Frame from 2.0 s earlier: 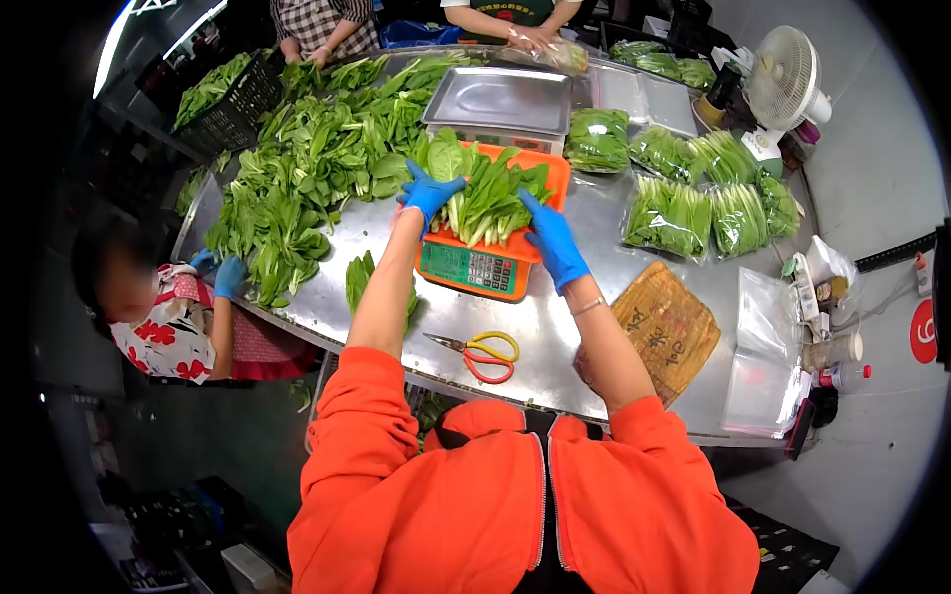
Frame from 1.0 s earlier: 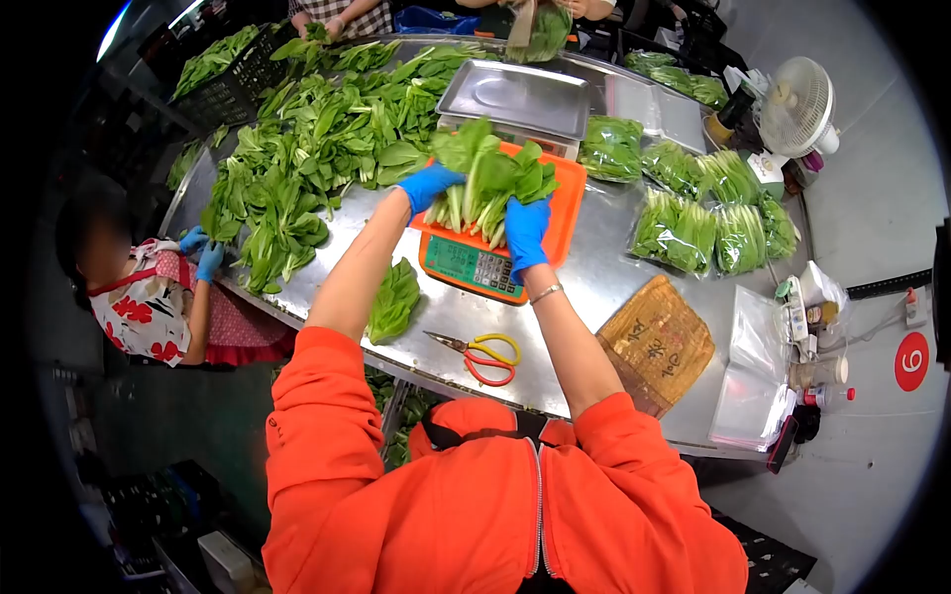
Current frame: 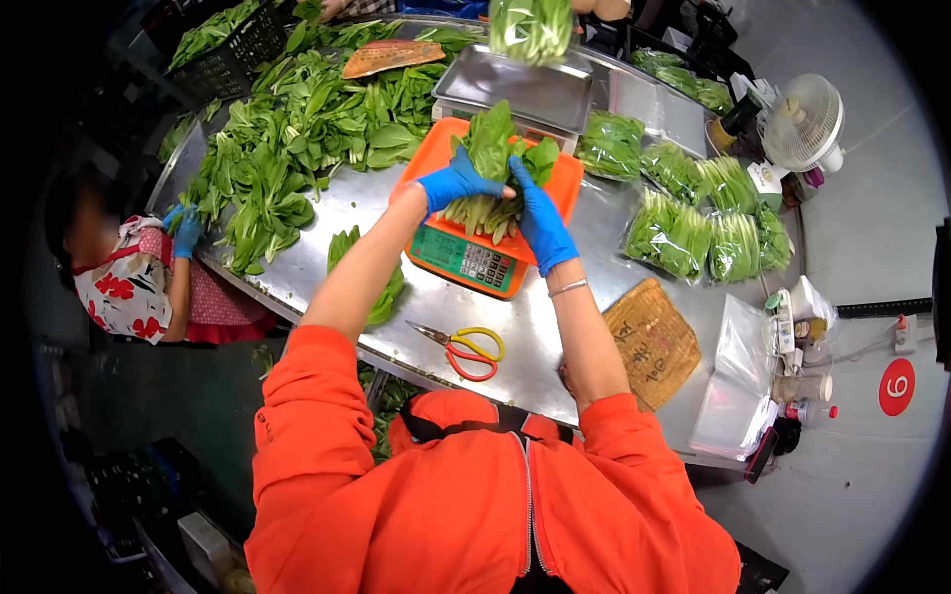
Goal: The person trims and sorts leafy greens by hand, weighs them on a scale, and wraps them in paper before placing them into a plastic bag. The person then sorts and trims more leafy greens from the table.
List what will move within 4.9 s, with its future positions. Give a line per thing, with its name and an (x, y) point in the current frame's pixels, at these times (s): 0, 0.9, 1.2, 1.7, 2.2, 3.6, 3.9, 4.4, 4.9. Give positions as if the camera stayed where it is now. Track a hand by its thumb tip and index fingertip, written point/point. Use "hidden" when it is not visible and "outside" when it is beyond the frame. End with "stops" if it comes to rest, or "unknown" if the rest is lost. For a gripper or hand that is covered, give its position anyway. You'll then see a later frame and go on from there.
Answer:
bunch of leafy greens: (490, 175) (502, 177) (502, 173) (491, 166) (566, 233) (627, 356) (616, 349) (626, 339) (614, 347)
left hand: (511, 190)/(503, 149) (504, 179)/(444, 143) (506, 180)/(444, 144) (501, 167)/(501, 145) (553, 285)/(562, 252) (616, 386)/(622, 324) (606, 368)/(609, 306) (600, 358)/(621, 313) (614, 336)/(621, 308)
right hand: (515, 165)/(504, 164) (525, 230)/(531, 216) (524, 219)/(542, 224) (497, 162)/(509, 155) (537, 281)/(574, 253) (623, 410)/(623, 391) (642, 397)/(641, 383) (628, 357)/(630, 335) (617, 369)/(624, 336)

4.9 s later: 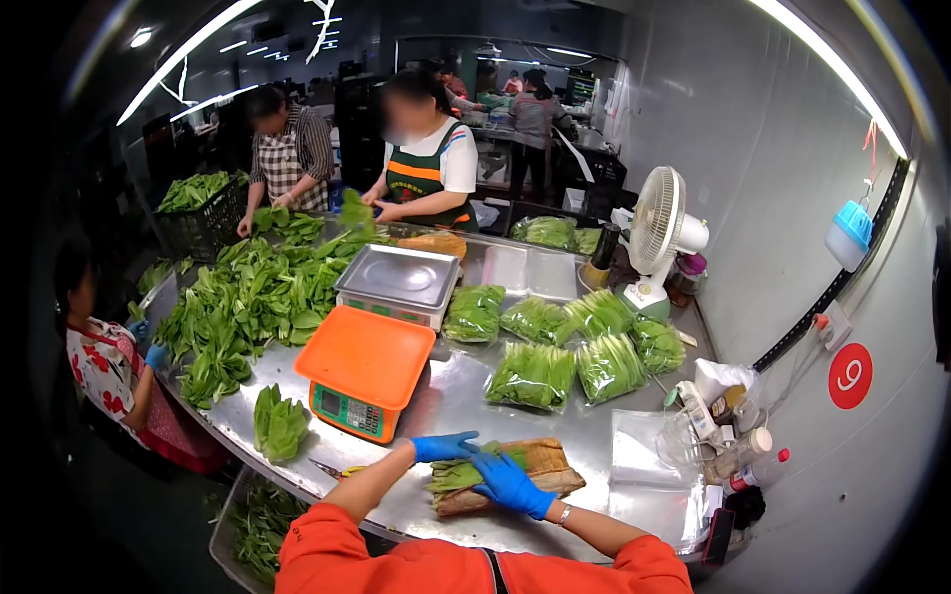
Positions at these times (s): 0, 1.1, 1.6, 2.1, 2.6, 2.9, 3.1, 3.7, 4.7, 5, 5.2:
bunch of leafy greens: (473, 471) (486, 480) (472, 452) (493, 421) (739, 487) (760, 549) (751, 547) (703, 519) (577, 491) (560, 484) (565, 476)
brown wrapping paper sheet: (513, 478) (517, 493) (501, 491) (497, 495) (675, 546) (691, 587) (687, 587) (663, 576) (591, 541) (579, 542) (568, 537)
clear plastic bag: (655, 475) (655, 475) (655, 475) (655, 475) (655, 475) (655, 483) (656, 483) (630, 491) (560, 452) (537, 442) (525, 433)
left hand: (471, 462)/(483, 441) (470, 502)/(481, 470) (450, 456)/(442, 423) (497, 488)/(465, 452) (646, 532)/(654, 494) (643, 533)/(649, 520) (646, 532)/(647, 523) (637, 521)/(637, 520) (573, 461)/(577, 453) (554, 459)/(559, 450) (539, 449)/(540, 444)
right hand: (474, 487)/(473, 457) (472, 501)/(485, 463) (471, 474)/(491, 430) (501, 450)/(517, 427) (697, 528)/(710, 515) (719, 574)/(726, 567) (713, 573)/(719, 566) (674, 554)/(705, 535) (564, 527)/(585, 481) (546, 521)/(568, 476) (548, 510)/(577, 467)

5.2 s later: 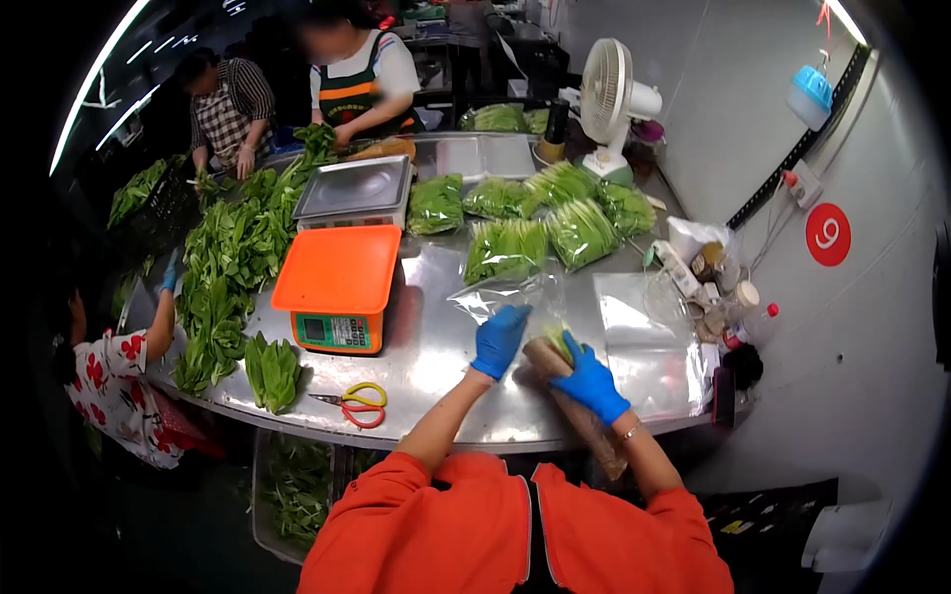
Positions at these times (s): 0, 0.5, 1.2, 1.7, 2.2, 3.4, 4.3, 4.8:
bunch of leafy greens: (559, 342) (537, 373) (529, 390) (520, 360) hidden (476, 316) (465, 320) (459, 318)
brown wrapping paper sheet: (576, 407) (568, 437) (569, 444) (559, 417) (534, 374) (497, 383) (495, 380) (487, 379)
clear plastic bag: (510, 307) (535, 340) (511, 334) (473, 323) (481, 311) (482, 334) (482, 349) (461, 341)
left hand: (526, 315)/(526, 310) (519, 351)/(520, 349) (511, 383)/(518, 378) (496, 356)/(503, 344) (493, 340)/(498, 325) (526, 355)/(539, 335) (503, 412)/(501, 412) (481, 391)/(458, 352)
right hand: (550, 379)/(569, 331) (538, 418)/(549, 365) (537, 432)/(537, 384) (519, 398)/(527, 348) (536, 329)/(515, 336) (484, 351)/(495, 315) (470, 353)/(483, 308) (463, 349)/(466, 313)

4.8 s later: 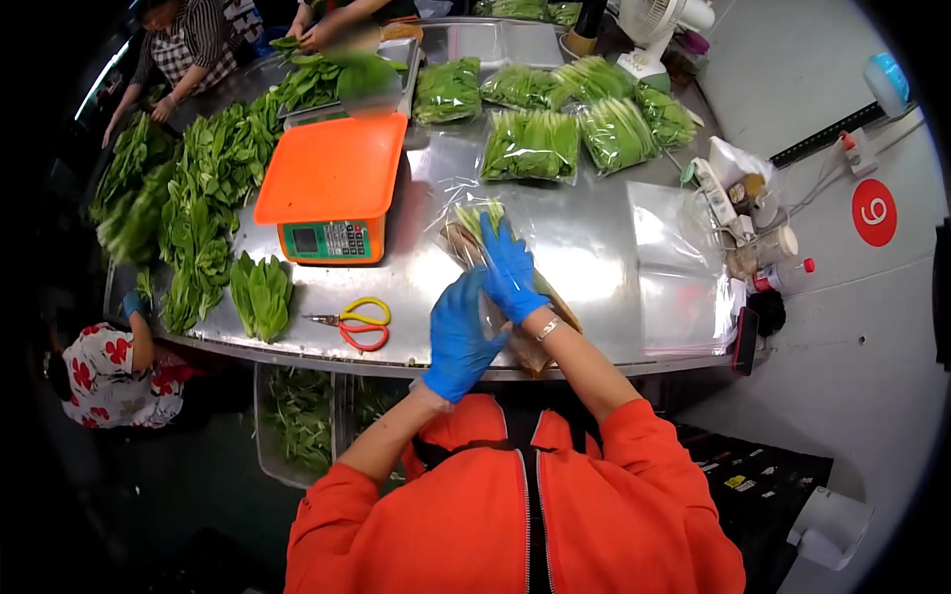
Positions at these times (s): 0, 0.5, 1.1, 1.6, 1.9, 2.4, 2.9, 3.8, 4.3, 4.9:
bunch of leafy greens: (478, 223) (481, 221) (515, 207) (508, 214) (502, 219) (490, 231) hidden hidden hidden hidden
brown wrapping paper sheet: (510, 297) (519, 301) (544, 278) (546, 278) (540, 277) (451, 242) (491, 240) (518, 252) (528, 263) (544, 259)
clear plastic bag: (483, 252) (501, 262) (549, 272) (533, 274) (533, 277) (466, 244) (494, 246) (519, 257) (528, 268) (544, 263)
left hand: (510, 319)/(484, 272) (554, 297)/(566, 275) (556, 336)/(561, 297) (575, 301)/(539, 205) (530, 296)/(494, 218) (480, 261)/(436, 193) (487, 229)/(474, 202) (498, 250)/(506, 231) (518, 229)/(523, 216) (530, 237)/(539, 222)
right hand: (483, 260)/(488, 217) (489, 260)/(487, 222) (509, 234)/(519, 197) (492, 254)/(493, 234) (491, 248)/(480, 240) (486, 287)/(492, 237) (529, 227)/(525, 222) (568, 228)/(569, 222) (577, 230)/(573, 224) (612, 228)/(604, 220)

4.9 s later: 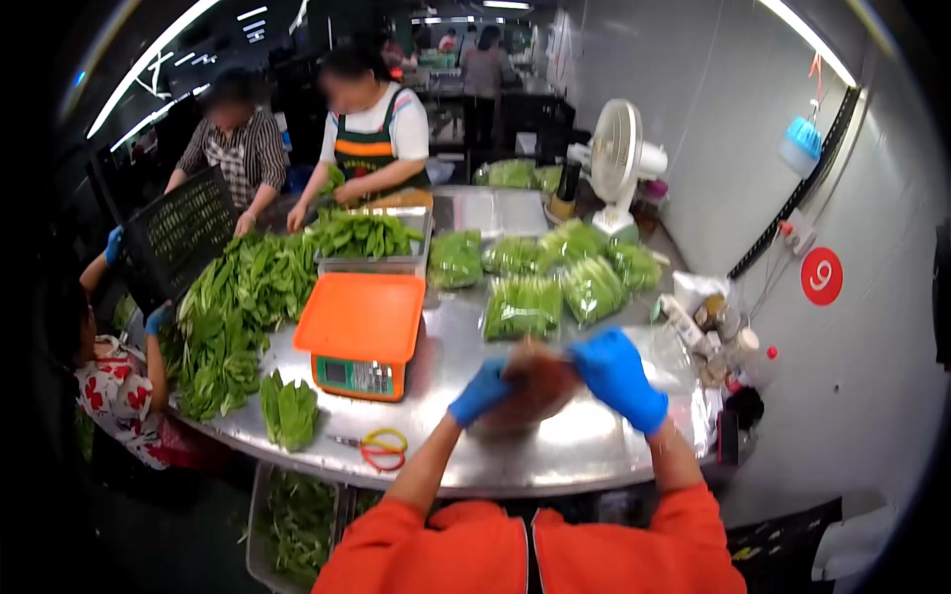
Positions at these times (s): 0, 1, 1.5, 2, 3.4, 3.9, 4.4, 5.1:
bunch of leafy greens: hidden (529, 404) (527, 400) (528, 398) (535, 414) (520, 425) (514, 427) (477, 382)
brown wrapping paper sheet: (532, 386) (692, 340) (666, 385) stops
clear plastic bag: (532, 391) (541, 392) (544, 384) (538, 384) (536, 408) (523, 418) (517, 421) (483, 409)
left hand: (522, 374)/(528, 364) (497, 378)/(493, 356) (496, 368)/(492, 356) (494, 371)/(487, 355) (458, 386)/(459, 387) (457, 408)/(455, 408) (443, 416)/(441, 415) (432, 437)/(427, 440)
right hand: (576, 359)/(570, 354) (709, 381)/(710, 364) (607, 390)/(610, 373) (596, 366)/(591, 368) (611, 379)/(604, 384) (607, 396)/(603, 400) (601, 390)/(596, 396) (556, 426)/(558, 435)

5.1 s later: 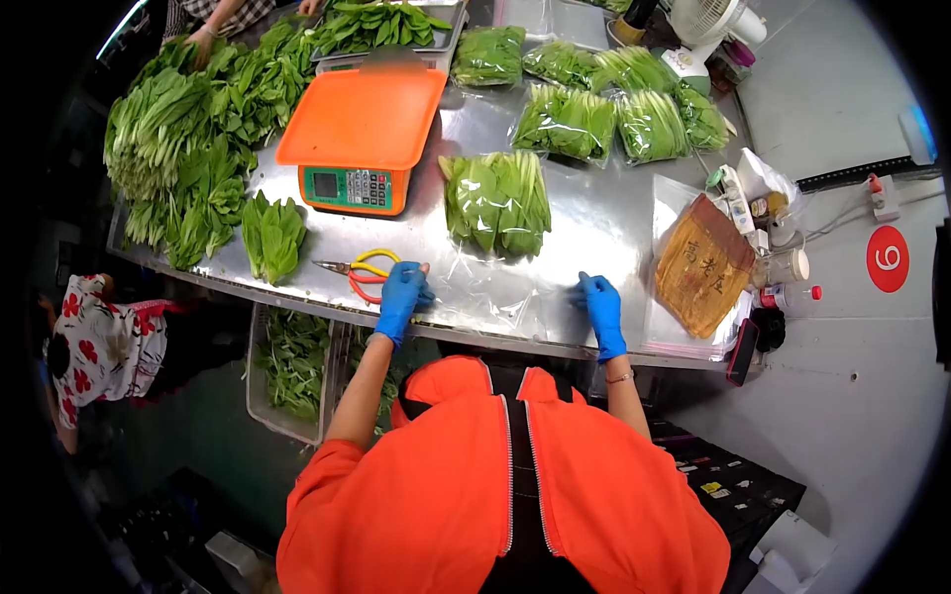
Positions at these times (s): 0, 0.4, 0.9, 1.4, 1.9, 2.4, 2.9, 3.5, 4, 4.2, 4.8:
bunch of leafy greens: (496, 202) (493, 190) (489, 189) (489, 189) (489, 189) (489, 189) (489, 189) (499, 219) stops
clear plastic bag: (498, 238) (492, 227) (489, 240) (478, 239) (468, 235) (477, 234) (492, 229) (500, 217) stops
left hand: (431, 266)/(426, 269) (454, 247)/(454, 238) (437, 286)/(441, 283) (425, 295)/(425, 301) (419, 308)/(422, 315) (427, 312)/(429, 318) (438, 276)/(452, 260) (444, 235)/(442, 238) (451, 216)/(452, 206) (459, 184)/(462, 186) (450, 186)/(443, 188)
right hand: (580, 276)/(580, 286) (529, 219)/(527, 220) (560, 284)/(550, 290) (548, 255)/(551, 242) (420, 334)/(421, 320) (601, 415)/(604, 420) (557, 273)/(550, 251) (562, 266)/(559, 264) (558, 198)/(545, 194) (558, 187)/(543, 188) (560, 180)/(568, 194)

